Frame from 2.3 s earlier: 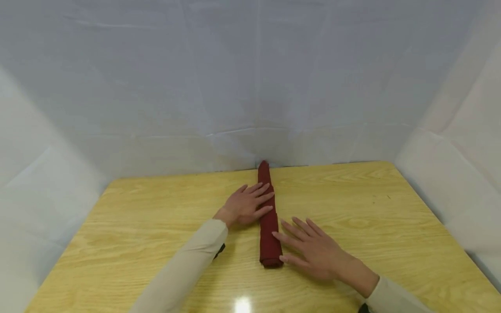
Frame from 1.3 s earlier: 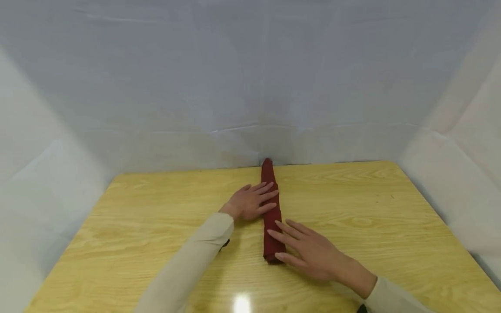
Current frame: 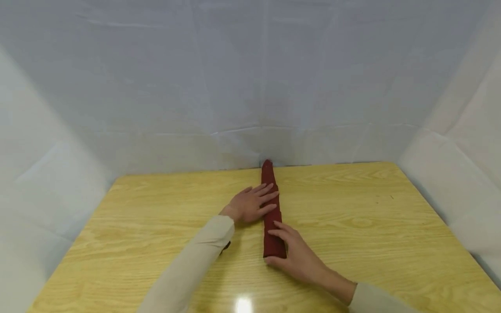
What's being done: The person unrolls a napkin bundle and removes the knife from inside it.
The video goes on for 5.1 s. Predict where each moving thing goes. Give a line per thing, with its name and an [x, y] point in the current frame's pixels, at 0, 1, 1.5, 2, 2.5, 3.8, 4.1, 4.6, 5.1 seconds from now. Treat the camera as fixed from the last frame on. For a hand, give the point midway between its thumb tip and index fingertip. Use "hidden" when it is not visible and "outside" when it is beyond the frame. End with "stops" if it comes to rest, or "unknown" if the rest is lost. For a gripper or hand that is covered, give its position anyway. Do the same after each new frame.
right hand: [260, 241] [260, 239] [262, 237] [264, 233] [265, 233] [278, 230] [282, 229] [294, 227] [308, 231]

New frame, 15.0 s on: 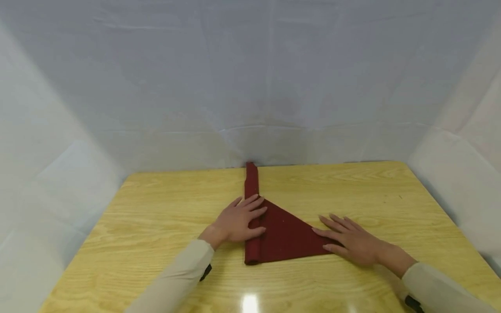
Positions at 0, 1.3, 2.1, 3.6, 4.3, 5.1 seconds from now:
dark red cloth napkin: [271, 224] hidden [264, 225] [259, 225] [253, 226] [253, 226]

